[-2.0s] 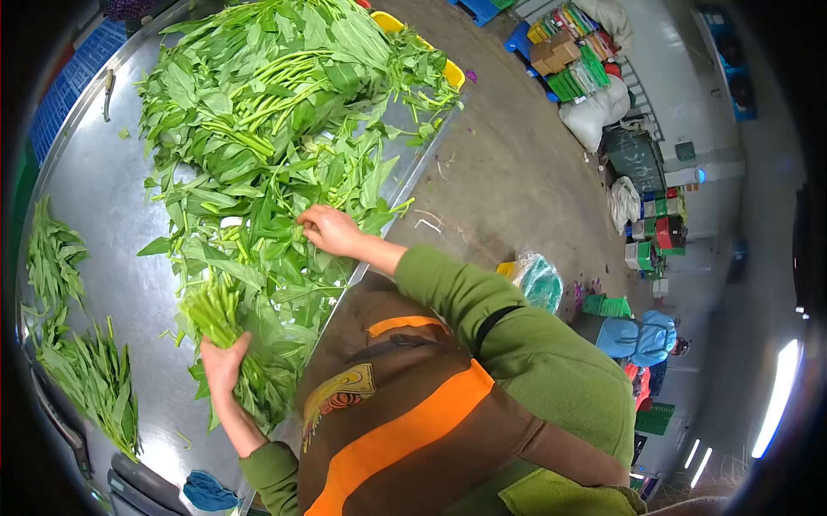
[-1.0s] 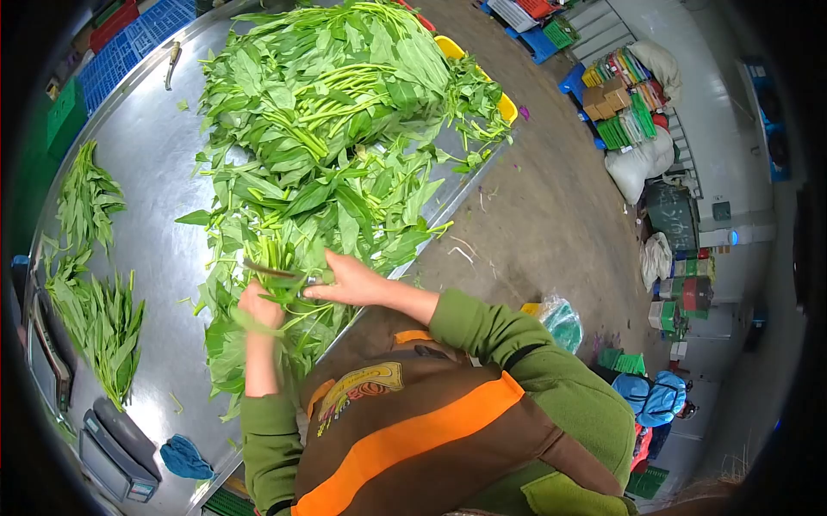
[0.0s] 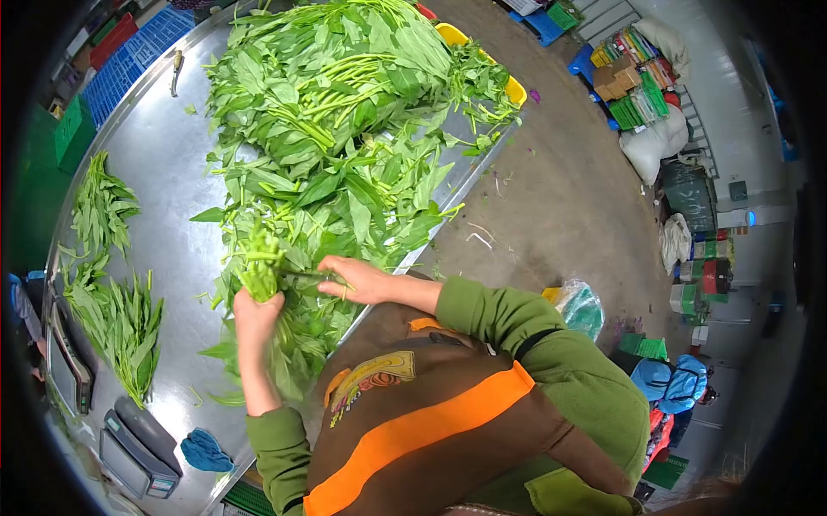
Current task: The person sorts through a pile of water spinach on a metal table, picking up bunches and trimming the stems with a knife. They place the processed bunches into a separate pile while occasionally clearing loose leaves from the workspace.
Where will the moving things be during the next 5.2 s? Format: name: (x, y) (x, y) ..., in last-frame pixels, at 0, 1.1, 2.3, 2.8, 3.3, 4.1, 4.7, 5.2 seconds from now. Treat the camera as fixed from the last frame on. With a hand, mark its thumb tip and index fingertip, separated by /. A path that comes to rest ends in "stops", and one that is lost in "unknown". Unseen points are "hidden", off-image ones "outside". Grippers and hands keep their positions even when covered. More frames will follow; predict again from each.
bunch of water spinach: (269, 310) (274, 337) (261, 292) (283, 272) (274, 270) (270, 305) (274, 308) (246, 316)
small knife with white handle: (310, 275) (273, 306) hidden (347, 238) stops
left hand: (277, 295)/(270, 285) (251, 333)/(280, 324) (261, 282)/(244, 262) (219, 291)/(200, 289) (291, 296)/(292, 284) (302, 356)/(280, 326) (300, 365)/(282, 344) (215, 339)/(212, 317)
right hand: (321, 287)/(322, 271) (292, 297)/(279, 280) (309, 300)/(283, 236) (298, 307)/(280, 290) (271, 261)/(284, 259) (289, 253)/(287, 240) (323, 211)/(321, 197) (333, 207)/(339, 195)

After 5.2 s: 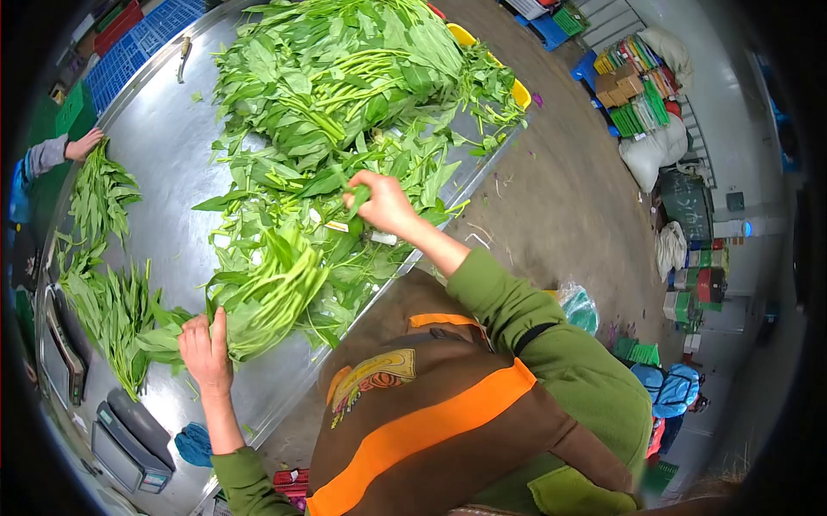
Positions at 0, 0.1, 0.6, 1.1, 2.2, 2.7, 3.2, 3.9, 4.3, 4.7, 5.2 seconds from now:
bunch of water spinach: (252, 307) (251, 314) (261, 320) (255, 315) (265, 299) (269, 301) (270, 321) (278, 309) (266, 303) stops
left hand: (218, 331)/(217, 308) (213, 329)/(215, 309) (229, 315)/(232, 301) (217, 314)/(220, 296) (289, 366)/(267, 330) (299, 369)/(279, 331) (302, 387)/(286, 346) (302, 374)/(284, 338) (290, 364)/(269, 334) (286, 357)/(264, 323) (291, 362)/(275, 326)
right hand: (344, 200)/(351, 187) (341, 194)/(350, 182) (277, 272)/(275, 258) (309, 292)/(281, 260) (302, 209)/(298, 189) (283, 195)/(283, 176) (272, 265)/(274, 247) (286, 296)/(276, 268) (301, 215)/(304, 207) (298, 239)/(295, 221) (304, 167)/(306, 170)

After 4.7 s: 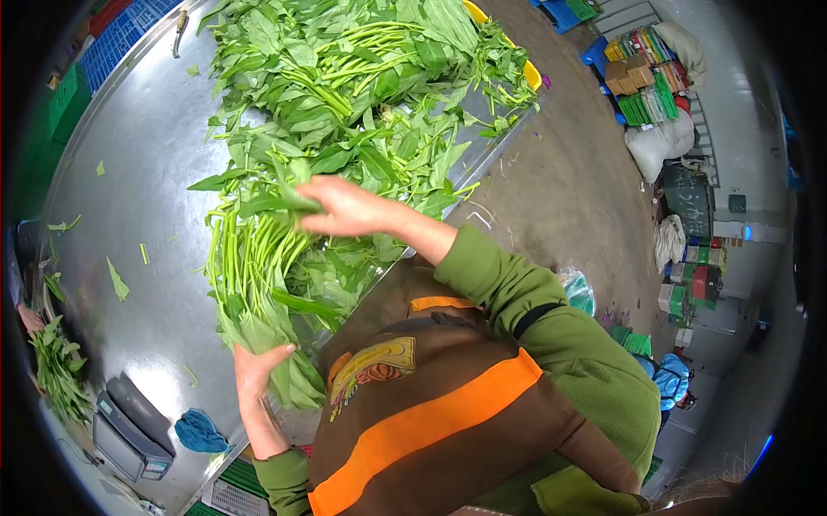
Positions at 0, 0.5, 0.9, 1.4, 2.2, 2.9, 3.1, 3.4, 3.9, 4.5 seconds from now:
bunch of water spinach: (258, 294) (265, 295) (261, 300) (255, 290) (258, 303) (253, 323) (236, 332) (237, 334) (242, 340) (238, 380)
left hand: (289, 348)/(265, 312) (295, 353)/(276, 314) (294, 340)/(271, 305) (290, 342)/(268, 307) (281, 352)/(265, 317) (242, 351)/(266, 299) (234, 377)/(249, 314) (245, 374)/(261, 322) (242, 365)/(266, 325) (241, 404)/(259, 363)
right hand: (301, 225)/(299, 205) (309, 147)/(311, 149) (291, 260)/(279, 245) (282, 241)/(285, 220) (296, 188)/(300, 176) (253, 252)/(253, 242) (255, 192)/(261, 190) (211, 287)/(217, 258) (224, 268)/(230, 252) (216, 320)/(208, 291)

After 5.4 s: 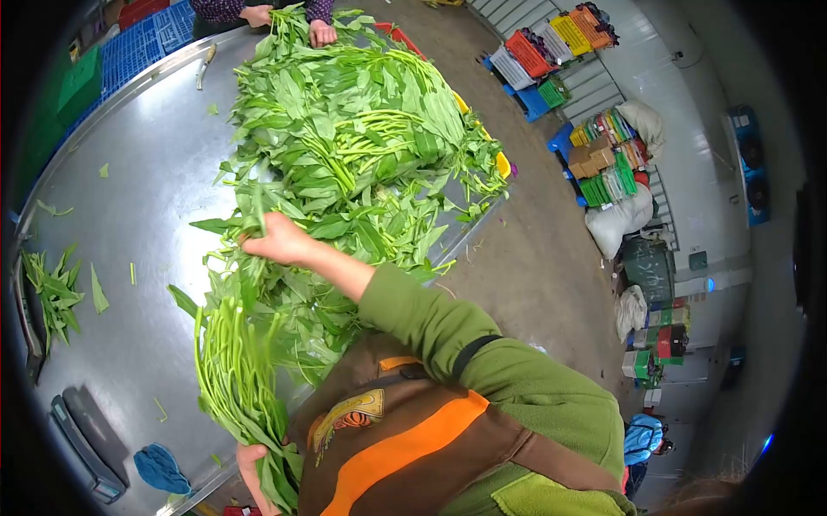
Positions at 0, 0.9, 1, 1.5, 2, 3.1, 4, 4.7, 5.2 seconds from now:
bunch of water spinach: (243, 393) (221, 368) (225, 365) (223, 365) (229, 363) (213, 371) (220, 361) (229, 350) (239, 353)
left hand: (253, 440)/(256, 409) (259, 427)/(240, 396) (263, 425)/(244, 393) (262, 426)/(242, 389) (264, 424)/(244, 386) (188, 384)/(183, 357) (183, 390)/(175, 363) (207, 382)/(179, 359) (216, 387)/(190, 366)
right hand: (244, 251)/(240, 238) (242, 296)/(233, 260) (234, 295)/(228, 274) (266, 298)/(271, 286) (285, 198)/(290, 191) (259, 337)/(257, 314) (288, 261)/(293, 210) (254, 320)/(256, 310) (257, 268)/(261, 259)

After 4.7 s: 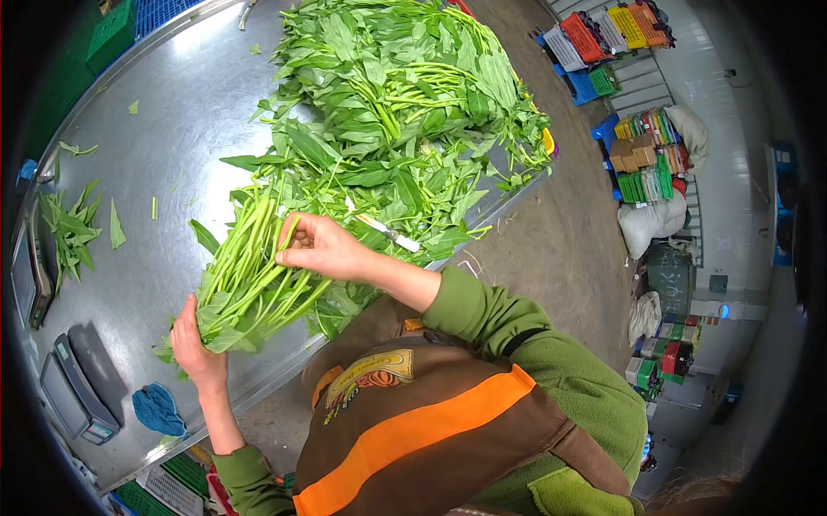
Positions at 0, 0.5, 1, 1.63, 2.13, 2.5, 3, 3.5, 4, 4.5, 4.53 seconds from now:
bunch of water spinach: (246, 290) (257, 294) (246, 296) (258, 305) (271, 322) (284, 313) (300, 334) (302, 334) (320, 342) stops
left hand: (218, 322)/(190, 296) (226, 328)/(202, 304) (254, 361)/(244, 315) (268, 365)/(261, 317) (277, 384)/(282, 325) (285, 389)/(283, 328) (297, 400)/(302, 338) (292, 403)/(301, 339) (303, 410)/(311, 354) stops
right hand: (278, 260)/(282, 248) (289, 204)/(293, 196) (288, 192)/(294, 202) (281, 259)/(277, 248) (280, 272)/(277, 262) (341, 171)/(364, 113) (342, 315)/(333, 300) (320, 306)/(319, 294) (338, 291)/(306, 242) (333, 284)/(331, 277) (339, 265)/(337, 258)

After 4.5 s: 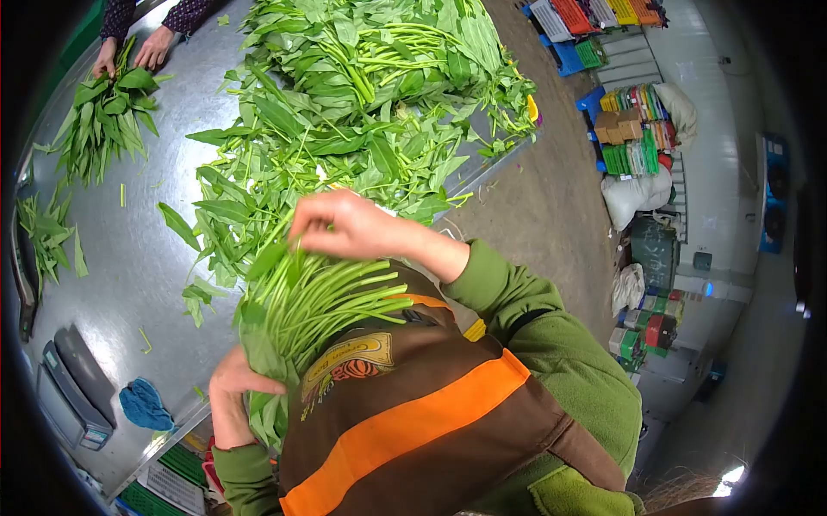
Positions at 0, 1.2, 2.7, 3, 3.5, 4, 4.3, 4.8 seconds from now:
bunch of water spinach: (287, 322) (292, 266) (254, 233) (249, 233) (105, 276) (206, 186) (220, 216) (219, 227)
left hand: (283, 396)/(287, 334) (138, 288)/(121, 220) (294, 288)/(286, 269) (271, 288)/(266, 275) (127, 304)/(134, 297) (227, 252)/(233, 237) (267, 257)/(265, 245) (251, 307)/(242, 288)
right hand: (305, 240)/(303, 233) (375, 290)/(344, 278) (302, 295)/(296, 287) (307, 266)/(311, 266) (346, 121)/(349, 134) (240, 248)/(237, 200) (279, 308)/(269, 246) (281, 230)/(276, 242)

